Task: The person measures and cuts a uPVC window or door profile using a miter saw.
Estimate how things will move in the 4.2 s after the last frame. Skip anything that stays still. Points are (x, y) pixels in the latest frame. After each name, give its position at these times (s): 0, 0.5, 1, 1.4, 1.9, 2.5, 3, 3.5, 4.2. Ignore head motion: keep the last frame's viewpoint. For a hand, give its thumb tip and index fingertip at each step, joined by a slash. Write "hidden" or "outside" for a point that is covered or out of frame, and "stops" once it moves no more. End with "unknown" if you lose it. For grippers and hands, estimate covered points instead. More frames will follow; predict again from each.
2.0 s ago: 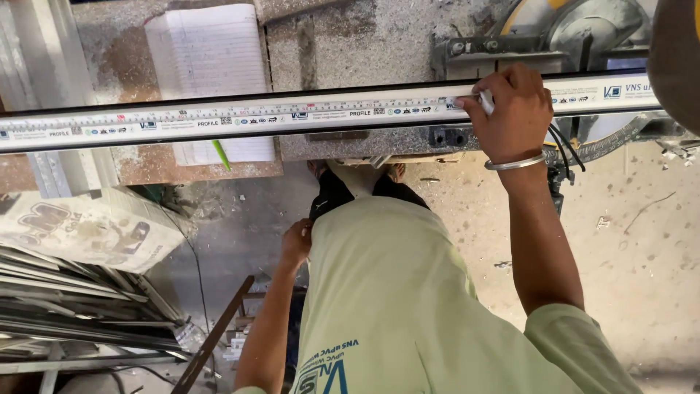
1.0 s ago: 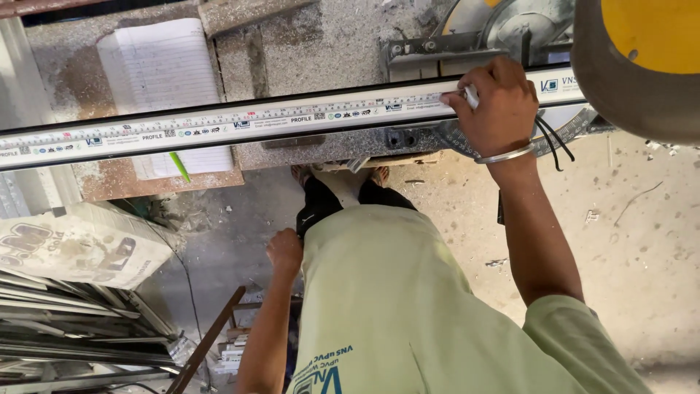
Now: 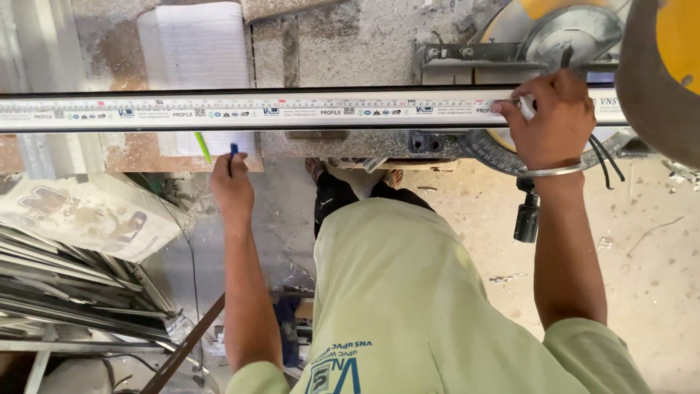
orange tape measure: (529, 107) (524, 109) (520, 110) (517, 109) stops
black and blue marker pen: (232, 162) (218, 168) (225, 183) (339, 183) (377, 137) (381, 113) stops
left hand: (231, 154)/(237, 154) (238, 137)/(210, 139) (228, 177)/(215, 175) (333, 154)/(332, 137) (408, 115)/(404, 105) (412, 101)/(408, 103) stops
right hand: (495, 111)/(520, 107) (501, 111)/(523, 106) (504, 110)/(530, 105) (505, 111)/(530, 108) (509, 103)/(534, 101) stops

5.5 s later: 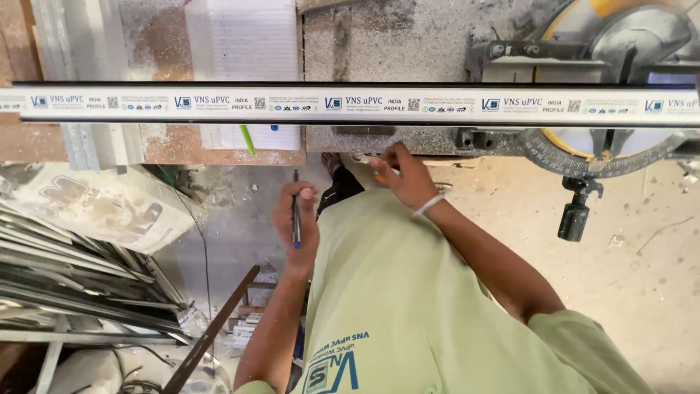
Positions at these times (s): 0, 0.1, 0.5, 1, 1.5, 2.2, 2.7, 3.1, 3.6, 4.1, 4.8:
orange tape measure: (383, 172) (372, 172) (408, 141) (410, 134) stops
black and blue marker pen: (296, 213) (288, 208) (280, 196) (276, 197) (286, 229) (411, 207) (420, 135) (432, 116) (434, 108) (437, 103) (447, 106)
metal try square: (363, 130) (363, 130) (363, 130) (330, 148) (372, 192) (579, 193) (522, 97) (516, 86) (513, 86) (513, 84) (516, 80)
left hand: (307, 189)/(311, 190) (302, 183)/(300, 183) (294, 175)/(293, 171) (290, 176)/(291, 168) (293, 214)/(290, 194) (430, 195)/(414, 173) (448, 106)/(447, 100) (466, 90)/(464, 86) (466, 94)/(465, 90) (470, 93)/(469, 91) (473, 93)/(470, 90)
right hand: (373, 164)/(387, 156) (366, 147)/(367, 151) (397, 138)/(418, 123) (339, 154)/(337, 140) (373, 225)/(374, 199) (550, 257)/(549, 214) (490, 141)/(500, 113) (486, 135)/(493, 107) stops

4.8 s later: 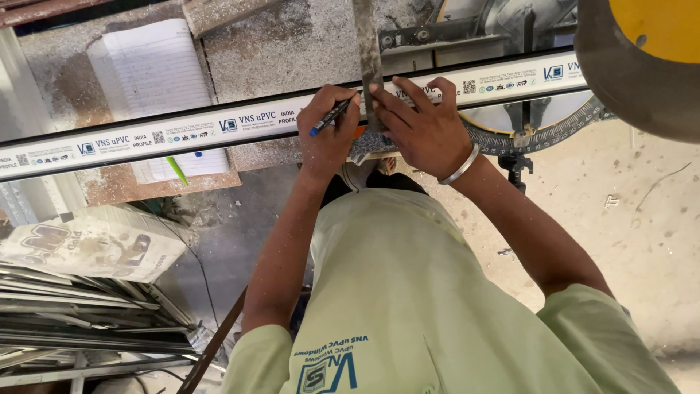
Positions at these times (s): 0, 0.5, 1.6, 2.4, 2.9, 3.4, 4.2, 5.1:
black and blue marker pen: (331, 116) (331, 114) (304, 117) (121, 259) (125, 238) (166, 170) (180, 228) (202, 230)
small blue marker cap: (198, 154) (198, 154) (198, 154) (198, 154) (198, 154) (225, 159) (270, 168) (268, 173)
metal try square: (373, 85) (372, 85) (374, 83) (257, 219) (191, 216) (203, 169) (178, 183) hidden
left hand: (356, 98)/(351, 96) (356, 96)/(350, 94) (339, 104)/(337, 108) (104, 250)/(125, 234) (118, 221)/(128, 212) (170, 154)/(157, 151) (191, 204)/(192, 193) (205, 206)/(213, 185)
right hand: (387, 131)/(380, 105) (386, 133)/(378, 105) (389, 128)/(378, 99) (318, 234)/(298, 226) (270, 237)/(252, 231) (249, 168)/(232, 159) (239, 169)/(237, 160) (240, 172)/(241, 166)

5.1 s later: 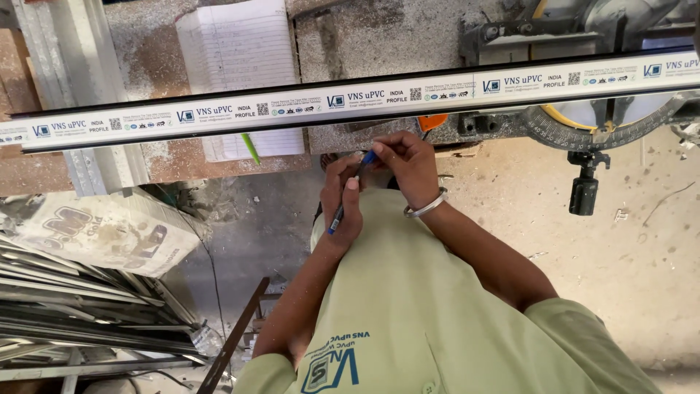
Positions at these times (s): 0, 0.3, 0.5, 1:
black and blue marker pen: (343, 204) (354, 210) (353, 198) (260, 143)
small blue marker cap: (369, 158) (366, 172) (363, 157) hidden
left hand: (355, 179)/(357, 159) (363, 182)/(364, 160) (362, 178)/(360, 164) (261, 152)/(261, 130)
right hand: (378, 149)/(376, 144) (373, 159)/(371, 158) (373, 154)/(368, 151) (438, 150)/(442, 142)

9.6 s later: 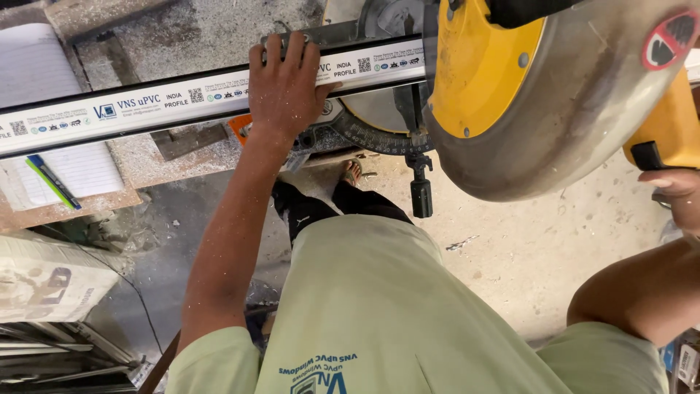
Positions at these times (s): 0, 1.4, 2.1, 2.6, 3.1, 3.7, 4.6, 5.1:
white uPVC profile with black seals: (173, 102) (176, 96) (178, 93) (183, 87) (240, 80) (346, 250) outside outside
yellow and grey miter saw: (530, 88) (517, 90) (495, 84) (550, 77) (626, 68) (626, 68) hidden hidden
left hand: (332, 84)/(311, 49) (334, 83)/(313, 47) (336, 79)/(315, 43) (340, 77)/(316, 39) (265, 89)/(247, 54) (318, 238)/(349, 229) (350, 358)/(363, 362) (320, 279)/(327, 274)
right hand: (646, 181)/(639, 178) (551, 197)/(611, 160) (511, 189)/(553, 159) unknown

